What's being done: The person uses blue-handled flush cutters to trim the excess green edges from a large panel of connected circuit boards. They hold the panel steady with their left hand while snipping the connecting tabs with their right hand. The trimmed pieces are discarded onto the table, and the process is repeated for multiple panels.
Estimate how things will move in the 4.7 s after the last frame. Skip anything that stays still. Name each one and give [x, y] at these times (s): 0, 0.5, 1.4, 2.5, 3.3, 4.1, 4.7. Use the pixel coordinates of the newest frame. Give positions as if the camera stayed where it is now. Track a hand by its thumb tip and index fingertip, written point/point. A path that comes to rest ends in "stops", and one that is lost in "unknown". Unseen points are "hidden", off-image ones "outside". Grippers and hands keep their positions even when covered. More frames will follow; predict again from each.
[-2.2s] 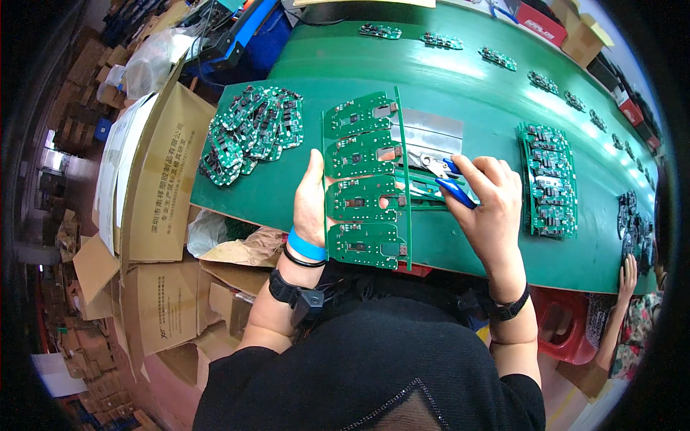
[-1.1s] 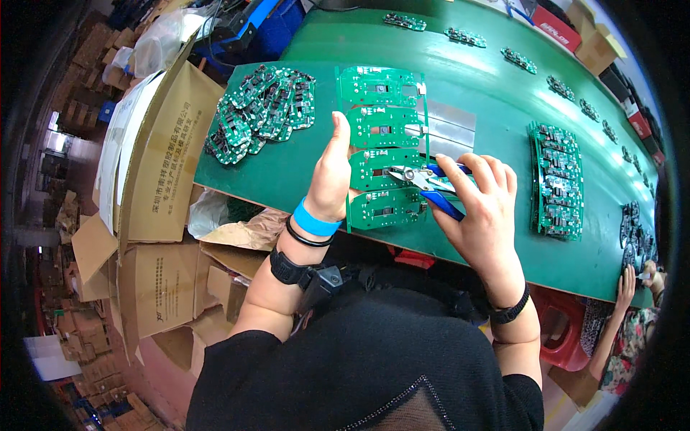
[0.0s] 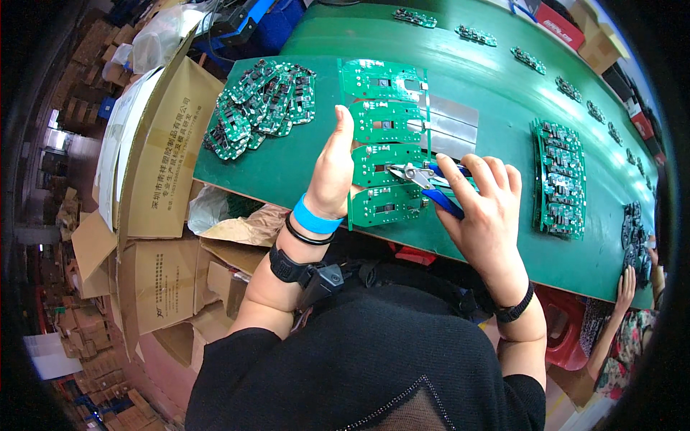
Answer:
blue-handled flush cutters: [429, 181] [470, 165] [429, 199] [417, 194] [450, 181] [461, 226] [461, 226]
green four-board circuit panel: [385, 143] [370, 155] [367, 123] [360, 120] [363, 162] [400, 187] [427, 87]
left hand: [339, 104]/[396, 104] [318, 116]/[382, 113] [309, 89]/[375, 86] [304, 86]/[367, 82] [318, 128]/[378, 121] [346, 128]/[414, 139] [433, 82]/[445, 66]
right hand: [447, 205]/[442, 158] [468, 186]/[480, 148] [441, 224]/[440, 174] [435, 216]/[429, 170] [451, 203]/[464, 161] [445, 184]/[448, 181] [431, 166]/[438, 170]

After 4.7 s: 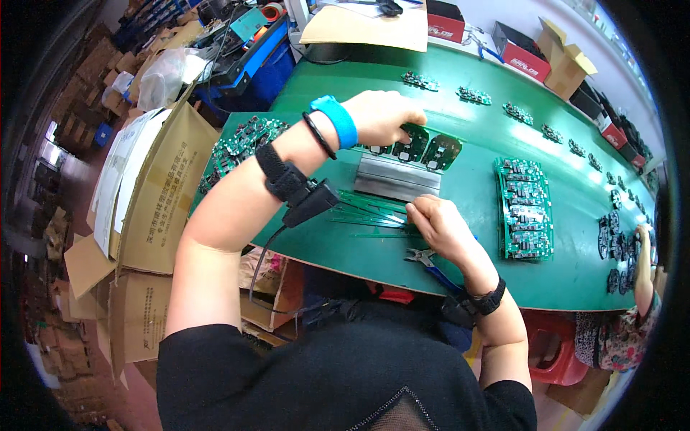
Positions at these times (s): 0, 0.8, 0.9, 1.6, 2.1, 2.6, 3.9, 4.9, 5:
green four-board circuit panel: [401, 144] [406, 153] [405, 143] [392, 140] [406, 160] [405, 153] hidden hidden hidden
small green circuit board: hidden hidden hidden hidden hidden hidden [384, 92] [411, 69] [411, 69]
small green circuit board: hidden hidden hidden hidden hidden hidden [361, 103] [363, 67] [363, 67]
small green circuit board: hidden hidden hidden hidden hidden hidden [444, 123] [429, 176] [432, 171]
small green circuit board: hidden hidden hidden hidden hidden hidden [468, 152] [459, 207] [460, 204]
left hand: [406, 139]/[417, 124] [424, 149]/[433, 135] [423, 131]/[429, 119] [411, 118]/[416, 114] [431, 131]/[434, 127] [394, 156]/[399, 145] [382, 76]/[374, 74] [325, 46]/[325, 58] [336, 42]/[328, 49]
right hand: [407, 214]/[414, 217] [414, 212]/[415, 210] [414, 211]/[416, 209] [442, 198]/[444, 190] [440, 179]/[433, 166] [432, 161]/[433, 149] [457, 119]/[453, 114] [434, 175]/[428, 164] [437, 171]/[432, 161]

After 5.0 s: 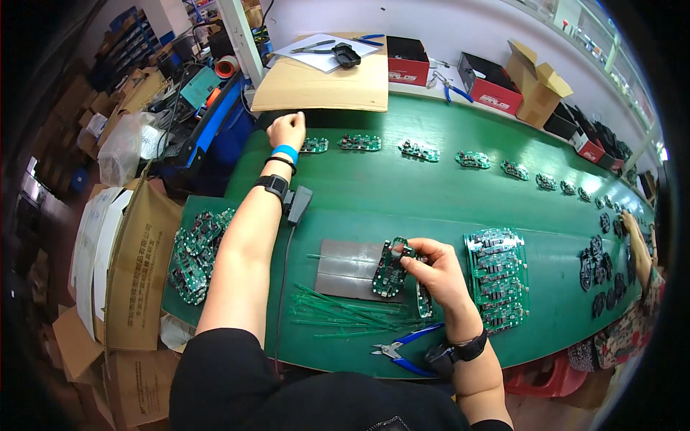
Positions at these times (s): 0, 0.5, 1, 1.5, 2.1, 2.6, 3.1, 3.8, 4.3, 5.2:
blue-handled flush cutters: [400, 351] [400, 351] [400, 351] [400, 351] [400, 351] [400, 351] [400, 351] [400, 351] [435, 324] [366, 303]
green four-board circuit panel: [498, 278] [498, 278] [498, 278] [498, 278] [498, 278] [498, 278] [499, 272] [317, 290] [324, 297] [329, 320]
small green circuit board: [391, 267] [366, 195] [268, 146] [276, 169] stops
small green circuit board: [424, 296] [428, 291] [436, 298] [443, 304] [257, 236] [202, 249] hidden hidden hidden hidden
thin green edge strip: [347, 259] [347, 259] [358, 261] [367, 304] hidden hidden hidden hidden hidden hidden
left hand: [302, 113]/[297, 120] [376, 184]/[382, 166] [255, 144]/[250, 141] [321, 141]/[324, 137] [264, 254]/[258, 221] [221, 249]/[211, 233] [256, 260]/[249, 243] [290, 274]/[314, 266] [287, 274]/[328, 268] [297, 302]/[325, 276]
right hand: [401, 261]/[396, 249] [418, 247]/[418, 234] [415, 268]/[418, 263] [424, 271]/[426, 262] [384, 303]/[377, 288] [464, 283]/[471, 260] [485, 293]/[523, 254] [414, 368]/[429, 316] [450, 346]/[436, 305] [388, 311]/[379, 274]

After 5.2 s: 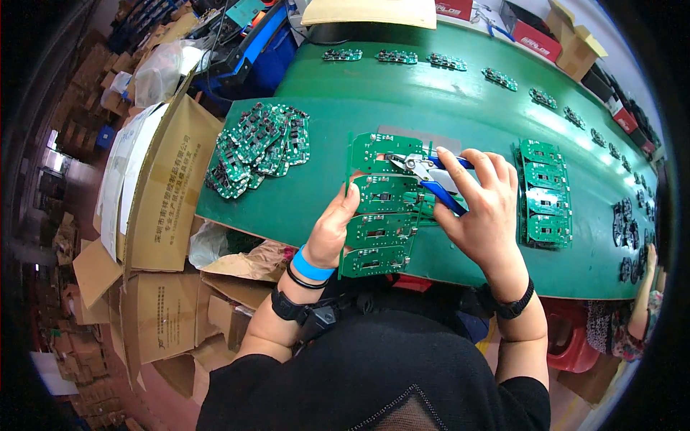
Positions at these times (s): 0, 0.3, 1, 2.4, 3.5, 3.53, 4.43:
blue-handled flush cutters: [433, 175] [437, 177] [451, 174] [418, 197] [439, 192] [436, 192] [410, 213]
green four-board circuit panel: [385, 205] [388, 207] [380, 208] [377, 195] [357, 202] [358, 203] [367, 180]
left hand: [353, 181]/[381, 159] [357, 185]/[384, 168] [341, 181]/[381, 176] [329, 169]/[385, 167] [313, 170]/[365, 158] [314, 171]/[365, 158] [321, 149]/[373, 142]
right hand: [447, 200]/[443, 151] [451, 202]/[446, 153] [463, 197]/[462, 154] [438, 224]/[430, 174] [451, 214]/[451, 176] [449, 214]/[449, 177] [432, 238]/[421, 189]

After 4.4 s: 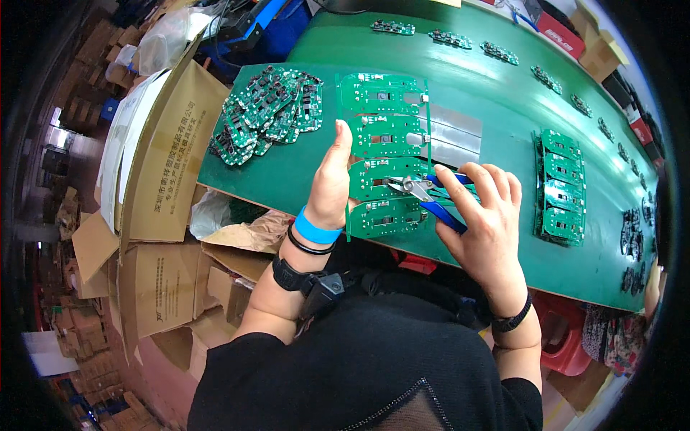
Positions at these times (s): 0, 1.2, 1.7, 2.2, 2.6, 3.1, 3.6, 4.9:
blue-handled flush cutters: [430, 194] [472, 174] [454, 174] [433, 208] [422, 208] [419, 207] [422, 205] [489, 226]
green four-board circuit panel: [385, 154] [371, 171] [375, 170] [375, 138] [377, 136] [375, 136] [378, 141] [396, 188]
left hand: [336, 117]/[392, 114] [324, 131]/[381, 124] [331, 134]/[390, 126] [323, 104]/[380, 100] [324, 99]/[382, 99] [321, 99]/[380, 98] [321, 101]/[382, 102] [351, 135]/[418, 143]
right hand: [447, 222]/[442, 169] [478, 198]/[482, 158] [461, 197]/[466, 156] [453, 235]/[444, 183] [447, 237]/[435, 182] [448, 234]/[432, 184] [450, 224]/[439, 183] [482, 239]/[500, 200]

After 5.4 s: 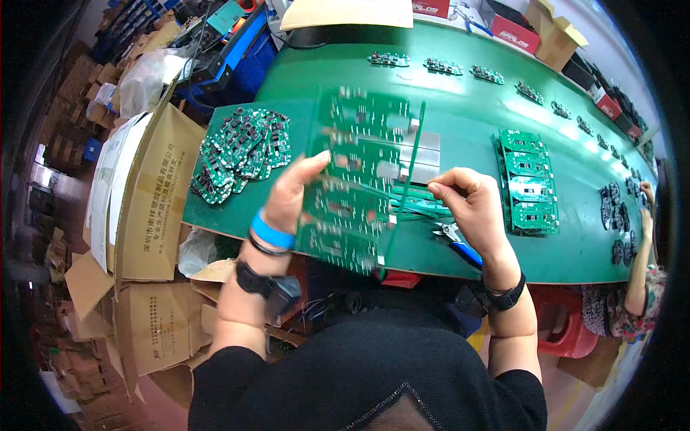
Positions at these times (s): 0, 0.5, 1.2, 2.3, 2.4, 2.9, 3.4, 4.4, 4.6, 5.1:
green four-board circuit panel: [360, 181] [390, 120] [404, 128] [403, 127] [395, 120] [400, 122] [405, 138] [391, 128] [390, 130] hidden
left hand: [317, 140]/[362, 137] [401, 115]/[412, 96] [414, 123]/[426, 109] [426, 119]/[422, 101] [423, 107]/[419, 85] [424, 108]/[420, 108] [430, 114]/[434, 119] [380, 123]/[379, 123] [380, 136]/[379, 126] [364, 77]/[359, 77]
right hand: [431, 187]/[435, 187] [409, 203]/[413, 204] [426, 186]/[423, 186] [424, 191]/[420, 178] [424, 190]/[419, 176] [451, 169]/[452, 163] [440, 159]/[423, 138] [412, 132]/[416, 121] [409, 135]/[415, 126] [417, 100]/[420, 105]

